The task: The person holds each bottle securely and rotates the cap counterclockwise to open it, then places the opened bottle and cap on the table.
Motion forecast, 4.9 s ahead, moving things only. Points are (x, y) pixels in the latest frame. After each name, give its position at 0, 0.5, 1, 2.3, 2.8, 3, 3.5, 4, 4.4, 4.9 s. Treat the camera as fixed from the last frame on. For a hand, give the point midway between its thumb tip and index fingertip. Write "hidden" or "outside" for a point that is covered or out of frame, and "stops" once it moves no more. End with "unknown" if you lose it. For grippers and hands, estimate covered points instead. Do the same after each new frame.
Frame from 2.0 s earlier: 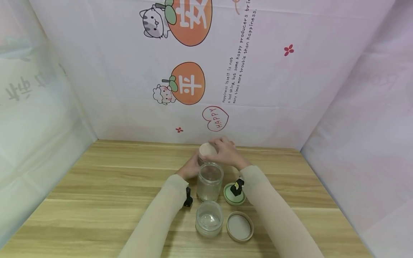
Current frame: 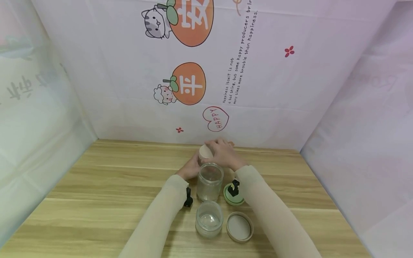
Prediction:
beige jar lid: (208, 151) (208, 152) (208, 150) (222, 145) (226, 146) (228, 147) (232, 150) (233, 158) (233, 165) (232, 170)
right hand: (207, 152) (208, 153) (209, 150) (223, 143) (226, 144) (227, 145) (229, 150) (235, 158) (235, 165) (236, 168)

